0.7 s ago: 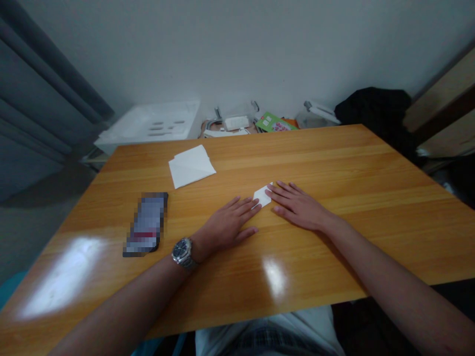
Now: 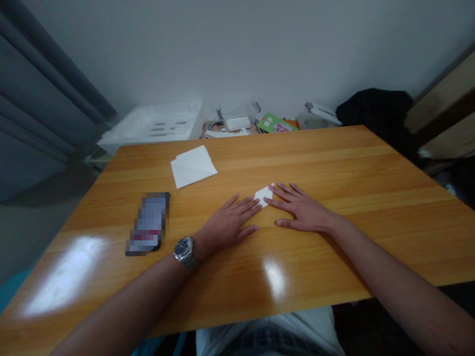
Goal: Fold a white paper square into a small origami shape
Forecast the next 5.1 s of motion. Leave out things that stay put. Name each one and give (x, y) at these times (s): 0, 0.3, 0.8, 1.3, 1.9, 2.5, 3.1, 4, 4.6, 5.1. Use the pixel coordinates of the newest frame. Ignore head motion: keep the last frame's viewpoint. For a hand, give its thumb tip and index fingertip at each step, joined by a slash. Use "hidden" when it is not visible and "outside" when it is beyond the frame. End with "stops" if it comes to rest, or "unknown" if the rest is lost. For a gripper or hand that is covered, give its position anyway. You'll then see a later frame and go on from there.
small folded white origami paper: (263, 197) (263, 196) (259, 199) (258, 198) (256, 200) (255, 204) stops
left hand: (258, 229)/(263, 208) (257, 228)/(261, 208) (256, 221)/(259, 202) (258, 220)/(258, 202) (254, 216)/(256, 204) (255, 214)/(255, 210) (255, 212)/(253, 210) (253, 206)/(252, 207) (254, 206)/(254, 207) (253, 205)/(253, 202)
right hand: (276, 222)/(265, 198) (276, 216)/(266, 195) (273, 219)/(264, 201) (270, 213)/(262, 202) (263, 207)/(259, 206) (261, 211)/(257, 210) (261, 209)/(259, 211) (259, 205)/(259, 208) stops

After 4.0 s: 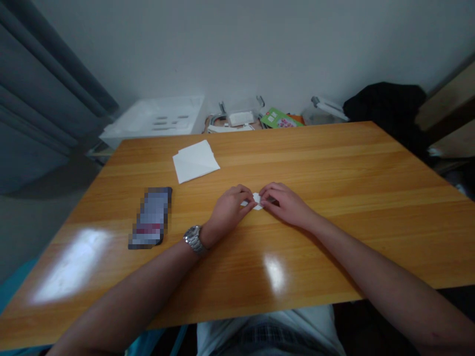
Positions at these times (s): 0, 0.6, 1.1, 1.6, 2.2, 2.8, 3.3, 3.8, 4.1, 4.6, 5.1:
left hand: (256, 203)/(254, 204) (256, 203)/(256, 204) (255, 202)/(256, 199) (257, 204)/(258, 202) (256, 212)/(261, 205) (255, 212)/(261, 204) (250, 214)/(259, 208) (249, 213)/(260, 207) (248, 212)/(257, 207) (247, 208)/(254, 202) (251, 212)/(257, 200)
right hand: (262, 202)/(262, 204) (263, 202)/(263, 206) (263, 200)/(262, 202) (265, 200)/(262, 201) (265, 198)/(263, 199) (264, 199)/(261, 194) (268, 198)/(264, 190) (272, 198)/(267, 190) (272, 198)/(266, 191) (272, 198)/(264, 194) (272, 198)/(265, 194)

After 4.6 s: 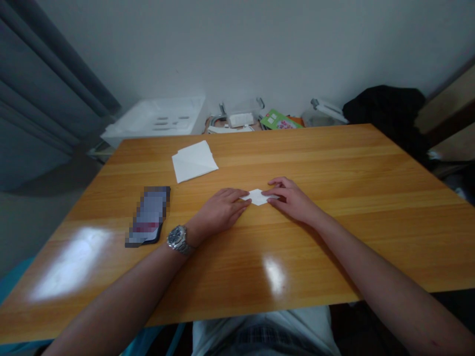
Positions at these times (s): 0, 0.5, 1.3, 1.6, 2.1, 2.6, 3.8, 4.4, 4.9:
left hand: (244, 209)/(251, 203) (248, 212)/(255, 200) (250, 211)/(252, 195) (252, 211)/(252, 197) (251, 215)/(254, 202) (242, 208)/(253, 197) (255, 212)/(255, 206) stops
right hand: (270, 199)/(262, 194) (269, 199)/(263, 195) (264, 220)/(253, 209) (265, 218)/(253, 208) (265, 209)/(255, 201) (268, 207)/(259, 203) (263, 208)/(258, 205) (262, 208)/(259, 207) (261, 208)/(260, 209)

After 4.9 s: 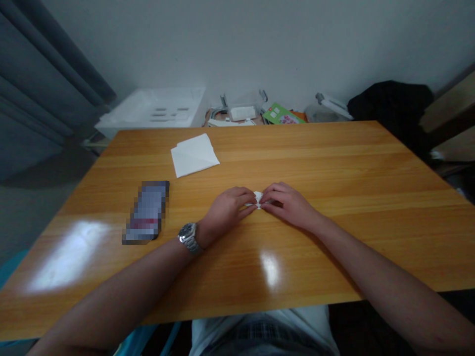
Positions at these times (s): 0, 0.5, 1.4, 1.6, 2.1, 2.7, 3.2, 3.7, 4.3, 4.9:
left hand: (256, 207)/(257, 205) (255, 203)/(256, 204) (255, 200)/(255, 201) (255, 200)/(256, 201) (256, 200)/(258, 198) (254, 199)/(256, 199) (250, 203)/(256, 198) (249, 208)/(257, 202) (243, 211)/(254, 204) (247, 209)/(253, 203)
right hand: (263, 205)/(262, 206) (263, 202)/(262, 204) (264, 201)/(263, 203) (264, 201)/(263, 202) (264, 199)/(262, 200) (265, 206)/(258, 203) (265, 209)/(257, 198) (267, 206)/(259, 196) (273, 203)/(263, 193) (272, 204)/(263, 198)

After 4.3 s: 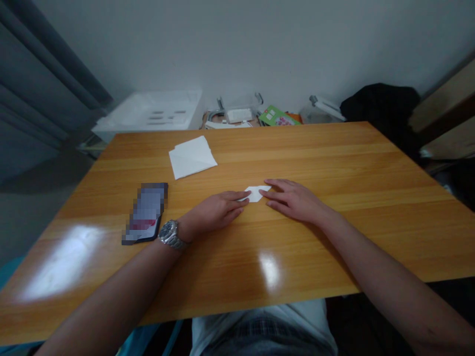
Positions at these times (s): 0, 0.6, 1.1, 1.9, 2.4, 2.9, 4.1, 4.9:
left hand: (241, 211)/(252, 204) (245, 209)/(251, 203) (246, 212)/(252, 206) (255, 228)/(264, 208) (255, 228)/(264, 209) (254, 220)/(256, 208) (252, 214)/(255, 203) (251, 209)/(256, 202)
right hand: (270, 203)/(261, 193) (269, 203)/(260, 198) (271, 201)/(261, 195) (272, 196)/(262, 188) (273, 197)/(262, 191) (270, 200)/(262, 195) (267, 202)/(261, 201) (265, 203)/(261, 204)

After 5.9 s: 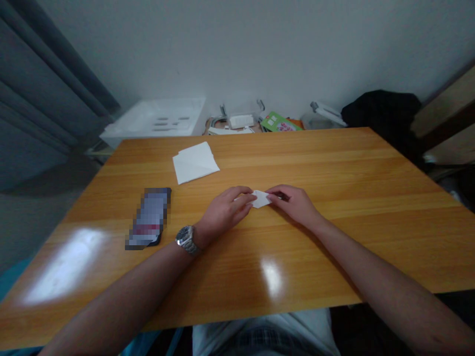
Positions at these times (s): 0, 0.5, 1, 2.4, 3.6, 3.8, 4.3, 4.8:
left hand: (250, 206)/(256, 199) (255, 217)/(260, 205) (254, 216)/(260, 205) (255, 212)/(253, 210) (252, 205)/(252, 206) (252, 205)/(252, 206) (252, 203)/(252, 204) (255, 207)/(255, 204)
right hand: (268, 196)/(265, 196) (270, 197)/(265, 192) (268, 203)/(262, 203) (262, 212)/(259, 212) (263, 206)/(261, 207) (263, 206)/(261, 208) (262, 211)/(258, 212) (265, 209)/(258, 204)

